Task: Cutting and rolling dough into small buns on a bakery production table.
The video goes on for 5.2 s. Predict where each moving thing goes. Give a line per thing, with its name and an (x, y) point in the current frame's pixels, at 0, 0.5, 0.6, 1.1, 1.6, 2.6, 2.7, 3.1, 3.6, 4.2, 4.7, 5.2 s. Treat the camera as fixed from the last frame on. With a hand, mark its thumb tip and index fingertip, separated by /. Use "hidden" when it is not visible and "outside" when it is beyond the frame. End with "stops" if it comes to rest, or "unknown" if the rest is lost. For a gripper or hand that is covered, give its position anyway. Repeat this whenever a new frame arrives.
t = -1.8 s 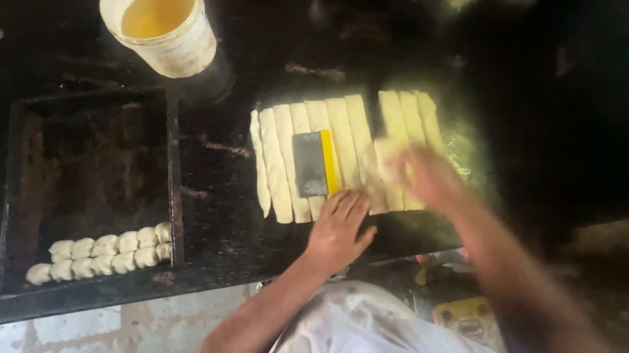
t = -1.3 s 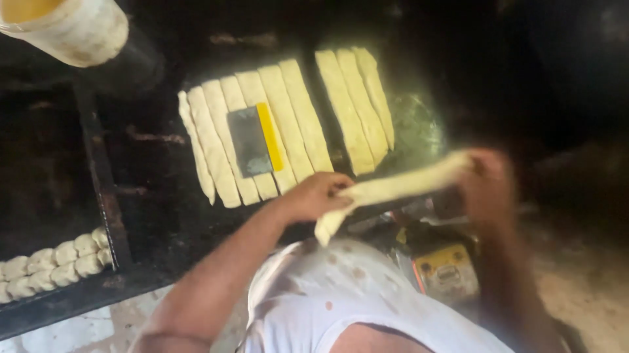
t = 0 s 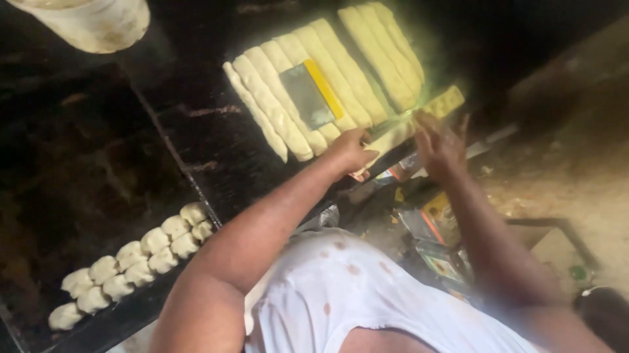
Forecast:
metal dough scraper with yellow handle: (311, 94) (311, 94) (311, 94) (311, 94) (311, 94) (417, 120) (417, 119) (483, 98) (506, 64) (339, 101) stops
long dough strip: (408, 128) (407, 123) (418, 119) (411, 113) (402, 124) (402, 124) (402, 124) hidden hidden hidden hidden hidden
small dough piece: hidden hidden hidden hidden hidden (345, 161) (345, 161) (345, 161) (345, 161) (331, 178) (304, 185) (296, 204)
left hand: (379, 153)/(373, 141) (372, 152)/(364, 137) (371, 149)/(363, 137) (352, 141)/(345, 138) (339, 165)/(333, 159) (330, 164)/(319, 161) (330, 164)/(319, 161) (333, 167)/(323, 163) (336, 178)/(322, 171) (323, 185)/(304, 173) (294, 182)/(305, 185) (303, 217)/(291, 212)
right hand: (412, 142)/(413, 130) (397, 148)/(397, 135) (391, 154)/(392, 133) (362, 168)/(362, 142) (331, 76)/(341, 42) (411, 119)/(420, 104) (423, 117)/(431, 102) (464, 113)/(470, 101) (518, 50)/(527, 29) (338, 172)/(329, 170) (316, 190)/(308, 183) (301, 205)/(294, 198)

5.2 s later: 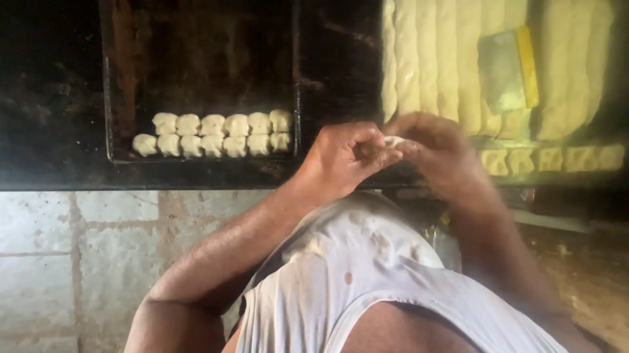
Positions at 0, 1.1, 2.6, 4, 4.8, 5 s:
small dough piece: (393, 142) (350, 129) (197, 116) (118, 118) stops
small dough piece: hidden hidden hidden (394, 182) (360, 133) (366, 121)
left hand: (394, 157)/(384, 147) (352, 127)/(358, 116) (130, 161)/(108, 146) (373, 182)/(371, 137) (356, 144)/(343, 144) (357, 142)/(353, 99)
right hand: (393, 148)/(389, 138) (364, 160)/(365, 155) (206, 122)/(216, 87) (409, 174)/(410, 166) (370, 136)/(366, 123) (380, 121)/(385, 112)

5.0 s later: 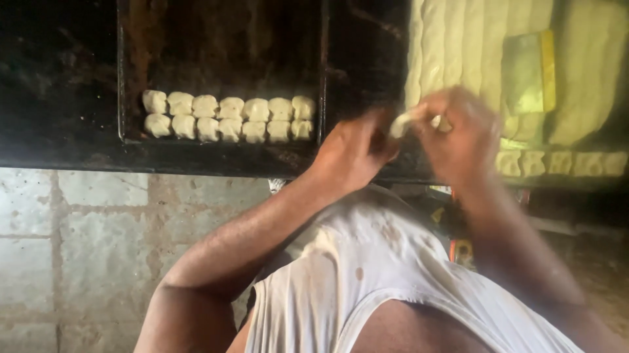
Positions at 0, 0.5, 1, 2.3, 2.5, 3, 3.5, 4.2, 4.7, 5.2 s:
small dough piece: (407, 122) (373, 107) (376, 167) (301, 85) (303, 84) (289, 78) (272, 71) stops
small dough piece: (508, 164) (508, 164) (508, 164) (508, 164) (508, 164) (482, 164) (462, 164) (370, 126) (395, 121) (329, 96)
left hand: (397, 143)/(397, 98) (382, 114)/(381, 101) (383, 91)/(380, 83) (277, 88)/(266, 63) (302, 79)/(304, 60) (311, 82)/(316, 76) (370, 139)/(372, 117) (362, 121)/(364, 108) (390, 138)/(390, 130) (338, 108)/(336, 90)
right hand: (415, 123)/(421, 114) (405, 118)/(412, 111) (387, 160)/(382, 153) (330, 70)/(328, 64) (375, 88)/(369, 75) (497, 143)/(494, 140) (470, 169)/(476, 161) (399, 137)/(385, 137) (397, 123)/(413, 116) (371, 138)/(374, 126)

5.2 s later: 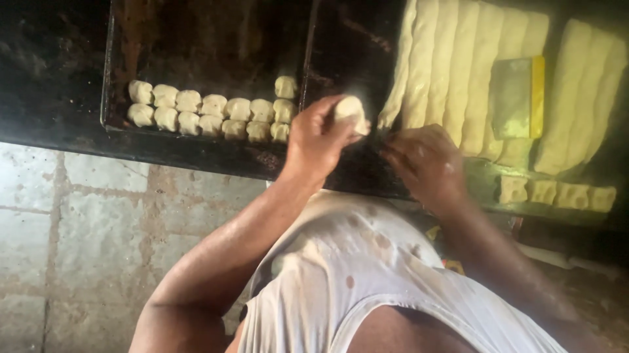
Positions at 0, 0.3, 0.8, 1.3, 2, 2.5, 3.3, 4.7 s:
small dough piece: (351, 114) (344, 111) (373, 119) (383, 128) (379, 150) (338, 62) hidden (351, 48)
small dough piece: (513, 190) (513, 190) (513, 190) (513, 190) (513, 190) (513, 190) hidden (400, 144)
left hand: (356, 123)/(353, 105) (349, 115)/(349, 96) (369, 125)/(373, 109) (385, 130)/(381, 110) (312, 72)/(305, 58) (318, 46)/(324, 64) (321, 62)/(321, 56) (386, 135)/(392, 122)
right hand: (385, 153)/(389, 142) (383, 121)/(382, 120) (393, 140)/(394, 115) (392, 145)/(398, 144) (385, 158)/(388, 136) (351, 69)/(355, 55) (509, 164)/(506, 163) (402, 158)/(406, 152)

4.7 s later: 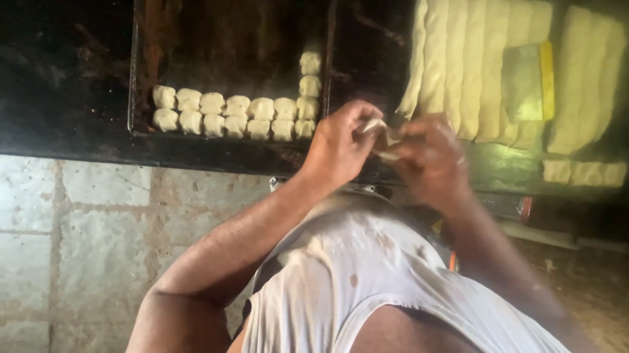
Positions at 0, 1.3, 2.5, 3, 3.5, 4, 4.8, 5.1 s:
small dough piece: (381, 137) (363, 120) hidden hidden hidden (296, 40) stops
small dough piece: (557, 172) (557, 172) (557, 172) (557, 172) (557, 172) (457, 182) (375, 129) (384, 128)
left hand: (372, 130)/(378, 116) (365, 141)/(366, 134) (337, 32)/(332, 13) (312, 33)/(310, 26) (270, 2)/(270, 9) (437, 170)/(435, 138) (374, 125)/(372, 108) (393, 144)/(385, 138)
right hand: (390, 152)/(392, 146) (369, 124)/(368, 113) (393, 59)/(391, 38) (441, 143)/(438, 137) (573, 153)/(566, 152) (461, 182)/(462, 174) (394, 146)/(392, 135) (397, 130)/(389, 114)

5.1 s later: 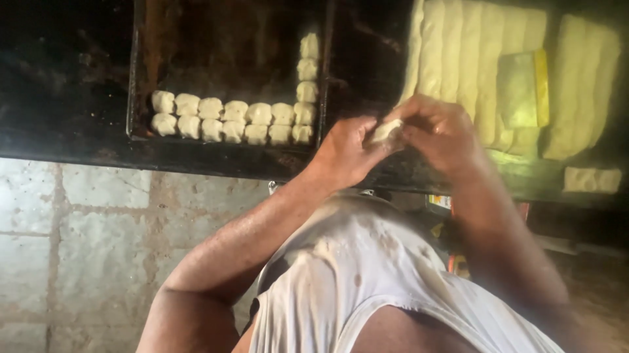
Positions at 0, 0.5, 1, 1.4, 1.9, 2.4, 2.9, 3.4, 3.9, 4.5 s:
small dough piece: (386, 131) (383, 129) (402, 148) (375, 141) (379, 141) (380, 145) (372, 135) (369, 145) (362, 57) hidden
left hand: (396, 148)/(387, 142) (383, 119)/(381, 109) (387, 146)/(371, 150) (365, 150)/(355, 155) (373, 152)/(358, 160) (384, 160)/(374, 121) (370, 132)/(376, 119) (339, 118)/(312, 67) (295, 83)/(294, 58) (344, 28)/(348, 18)
right hand: (400, 134)/(392, 118) (397, 144)/(407, 136) (436, 159)/(438, 151) (401, 125)/(396, 115) (498, 139)/(500, 143) (383, 132)/(387, 125) (383, 143)/(386, 138) (385, 127)/(386, 110) (371, 61)/(375, 36) (437, 122)/(440, 113)

